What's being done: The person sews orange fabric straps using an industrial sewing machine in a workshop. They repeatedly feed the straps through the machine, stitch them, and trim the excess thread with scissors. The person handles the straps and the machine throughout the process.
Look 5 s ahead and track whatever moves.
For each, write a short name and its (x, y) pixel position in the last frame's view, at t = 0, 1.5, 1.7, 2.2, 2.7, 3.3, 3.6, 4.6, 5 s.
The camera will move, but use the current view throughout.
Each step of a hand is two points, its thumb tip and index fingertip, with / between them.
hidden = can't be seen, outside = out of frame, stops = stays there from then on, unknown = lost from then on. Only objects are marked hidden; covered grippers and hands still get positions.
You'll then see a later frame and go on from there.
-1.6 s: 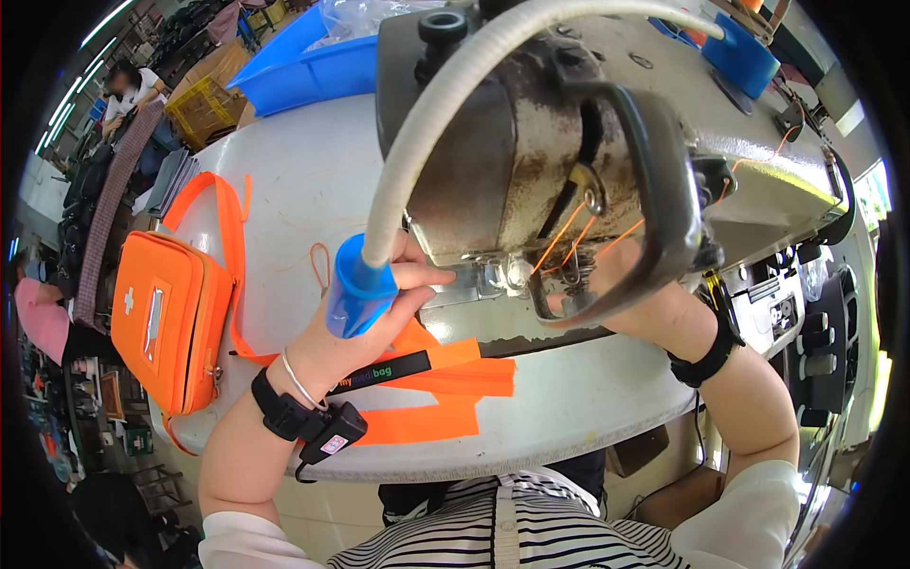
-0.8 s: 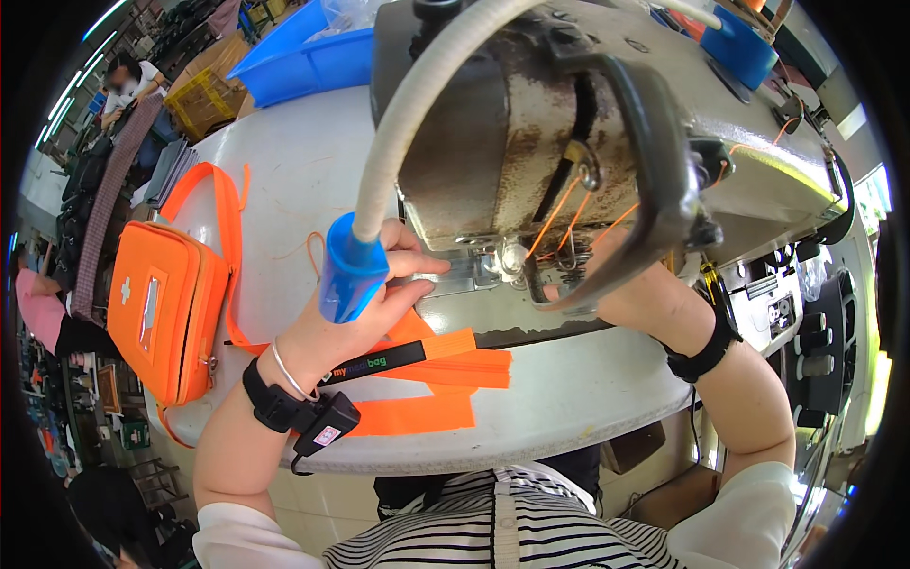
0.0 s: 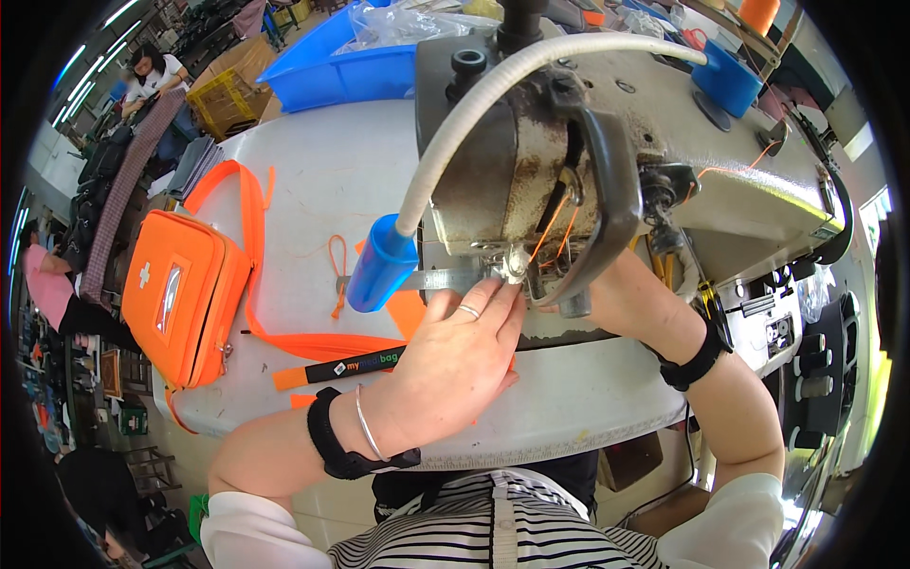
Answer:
long screwdriver with black and yellow handle: hidden hidden hidden hidden (701, 294) (708, 300) (745, 371) (658, 292) (645, 278)
left hand: (507, 371)/(515, 300) (518, 391)/(517, 313) (525, 393)/(525, 313) (512, 390)/(517, 331) (483, 377)/(489, 331) (508, 377)/(508, 335) (516, 379)/(515, 337) (508, 377)/(515, 337) (505, 376)/(518, 331)
right hand: (545, 303)/(533, 252) (559, 286)/(557, 293) (565, 285)/(559, 284) (545, 289)/(550, 274) (729, 349)/(732, 344) (700, 328)/(722, 302) (741, 394)/(746, 367) (684, 282)/(657, 266) (669, 267)/(638, 251)

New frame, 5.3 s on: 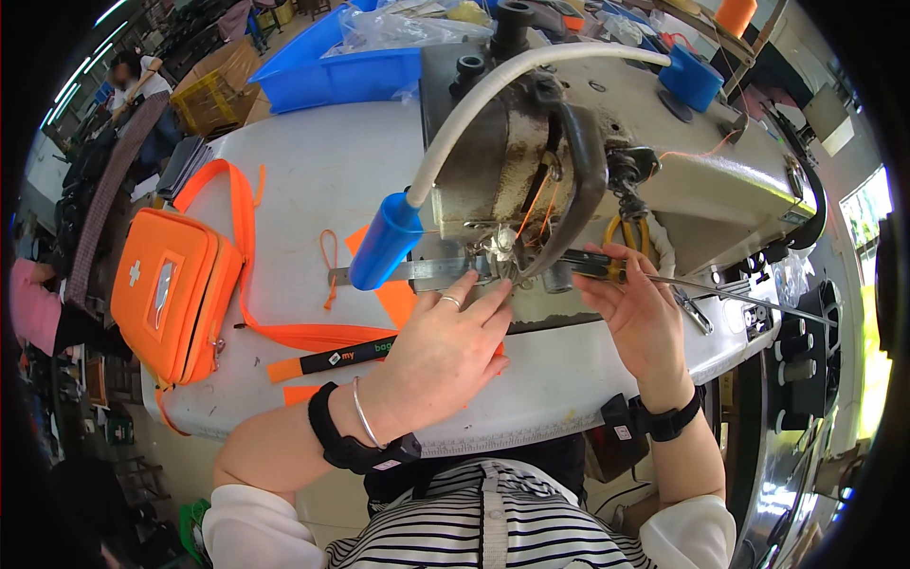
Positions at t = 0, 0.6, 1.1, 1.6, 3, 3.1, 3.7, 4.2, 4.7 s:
long screwdriver with black and yellow handle: (617, 270) (619, 274) (605, 276) (619, 259) (692, 427) (690, 430) (848, 349) (662, 26) (617, 87)
left hand: (493, 360)/(506, 312) (492, 359)/(502, 312) (493, 357)/(503, 312) (491, 356)/(500, 313) (517, 369)/(540, 338) (527, 371)/(553, 341) (521, 286)/(534, 263) (515, 255)/(516, 244) (510, 255)/(511, 249)
right hand: (639, 258)/(609, 249) (638, 261)/(604, 255) (628, 261)/(594, 255) (642, 247)/(612, 238) (695, 436)/(688, 432) (692, 443)/(685, 439) (843, 356)/(859, 307) (781, 113)/(762, 44) (771, 55)/(742, 0)

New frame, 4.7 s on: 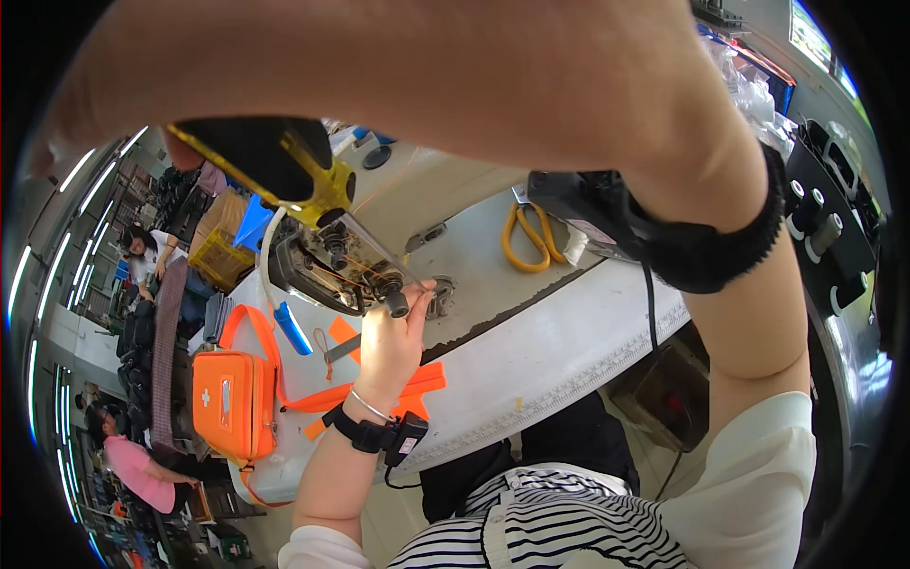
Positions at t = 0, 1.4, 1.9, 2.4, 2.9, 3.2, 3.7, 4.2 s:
long screwdriver with black and yellow handle: (321, 196) (243, 171) (105, 109) hidden hidden hidden hidden hidden
orange strap with black logo label: (317, 427) (317, 427) (317, 427) (317, 427) (317, 427) (317, 427) (364, 381) (363, 385)
left hand: (428, 294)/(432, 288) (443, 303)/(435, 295) (411, 305)/(413, 297) (416, 296)/(415, 284) (423, 385)/(417, 360) (364, 387)/(357, 369) (398, 392)/(389, 365) (406, 395)/(399, 373)
right hand: (352, 78)/(341, 47) (130, 28)/outside (95, 164)/(122, 105) (169, 134)/(184, 71) unknown

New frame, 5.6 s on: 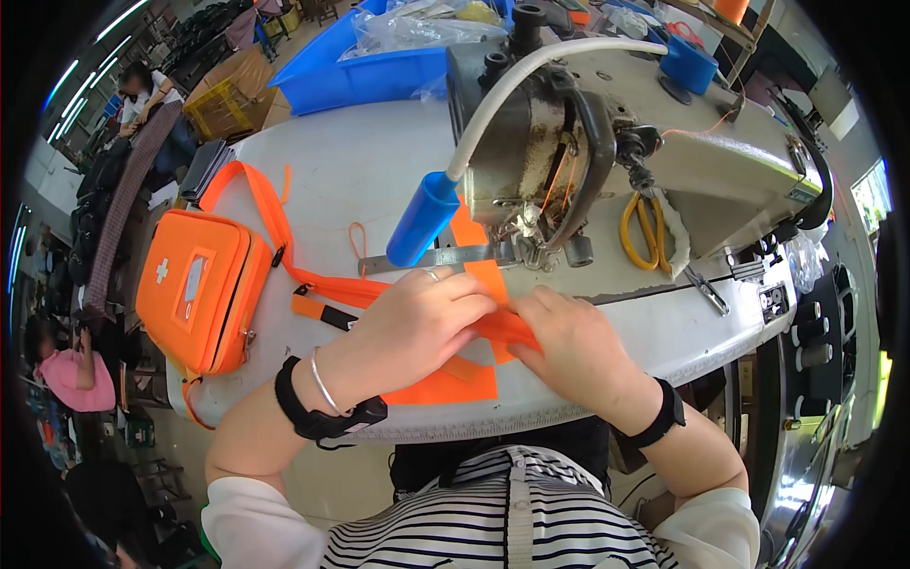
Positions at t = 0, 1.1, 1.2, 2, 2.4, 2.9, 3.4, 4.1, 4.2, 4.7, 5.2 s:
steel ruler: (434, 257) (405, 281) (420, 292) (663, 258) stops
long orange shoulder strap: (355, 290) (397, 316) (397, 316) (339, 303) (305, 297) (291, 267) (282, 260) (302, 286) stops
short orange webbing strip: (483, 277) (483, 277) (483, 277) (369, 283) (464, 287) (440, 293) (428, 287) (439, 267) (451, 278) (451, 268) (455, 274)
left hand: (467, 333)/(486, 313) (354, 282)/(353, 272) (367, 294)/(366, 282) (454, 339)/(462, 311) (450, 303)/(443, 290) (400, 286)/(395, 279) (376, 278)/(386, 271) (445, 285)/(471, 261) (441, 278)/(475, 253) (452, 288)/(480, 250) (439, 300)/(459, 278)
right hand: (517, 349)/(522, 322) (511, 340)/(509, 295) (507, 341)/(506, 297) (627, 334)/(633, 302) (525, 379)/(507, 334) (558, 323)/(512, 305) (562, 293)/(515, 292) (563, 286)/(545, 285) (566, 285)/(543, 283) (564, 285)/(510, 282) (567, 282)/(513, 277)

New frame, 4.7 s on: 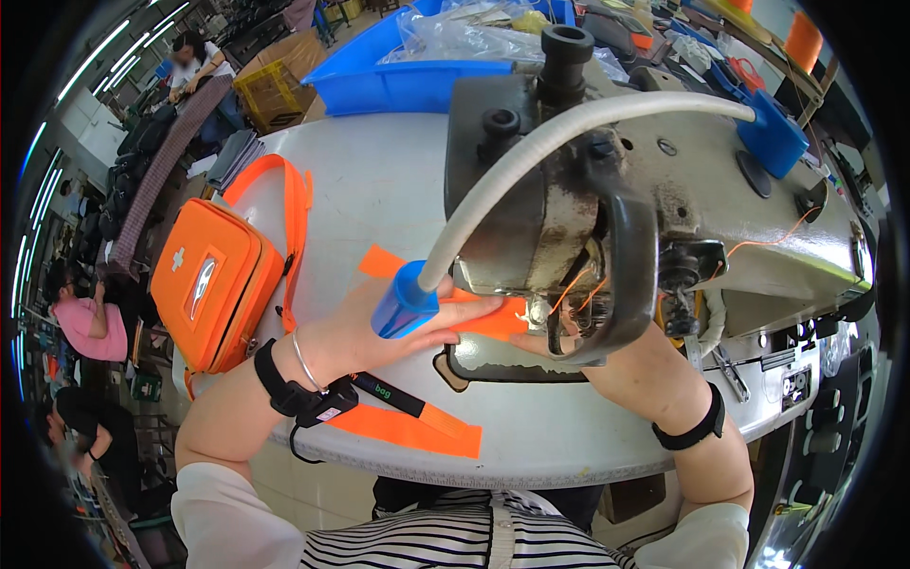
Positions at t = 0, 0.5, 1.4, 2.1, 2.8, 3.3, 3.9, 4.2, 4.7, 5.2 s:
short orange webbing strip: (462, 313) (466, 319) (481, 315) (483, 312) (482, 313) (486, 312) (487, 312) (492, 311) (503, 310) (485, 314)
left hand: (458, 337)/(493, 303) (445, 343)/(470, 323) (456, 341)/(481, 327) (454, 341)/(484, 326) (456, 339)/(484, 327) (463, 342)/(487, 329) (463, 338)/(492, 328) (464, 333)/(493, 326) (471, 330)/(497, 322) (483, 328)/(494, 312)
right hand: (580, 350)/(522, 337) (584, 346)/(527, 334) (579, 349)/(577, 353) (567, 341)/(564, 343) (580, 344)/(575, 350) (587, 337)/(531, 320) (589, 333)/(544, 325) (584, 334)/(540, 331) (579, 335)/(529, 324) (584, 340)/(535, 321)

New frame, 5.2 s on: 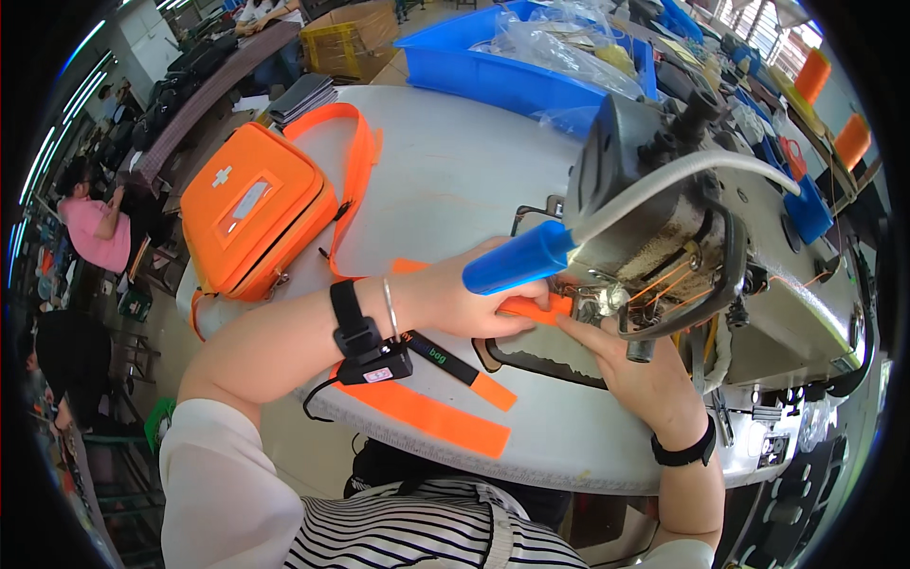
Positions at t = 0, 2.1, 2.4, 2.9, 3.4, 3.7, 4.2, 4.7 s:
short orange webbing strip: (529, 307) (505, 295) (507, 294) (545, 301) (548, 301) (546, 301) (549, 302) (555, 300)
left hand: (524, 320)/(538, 307) (495, 283)/(520, 267) (489, 269)/(511, 247) (520, 317)/(546, 309) (513, 314)/(542, 311) (506, 310)/(538, 312) (518, 311)/(545, 312) (524, 312)/(547, 308)
right hand: (610, 353)/(571, 326) (609, 349)/(567, 327) (607, 345)/(571, 324) (591, 336)/(567, 321) (605, 337)/(574, 310) (602, 339)/(580, 324) (608, 343)/(593, 331) (601, 345)/(568, 319)

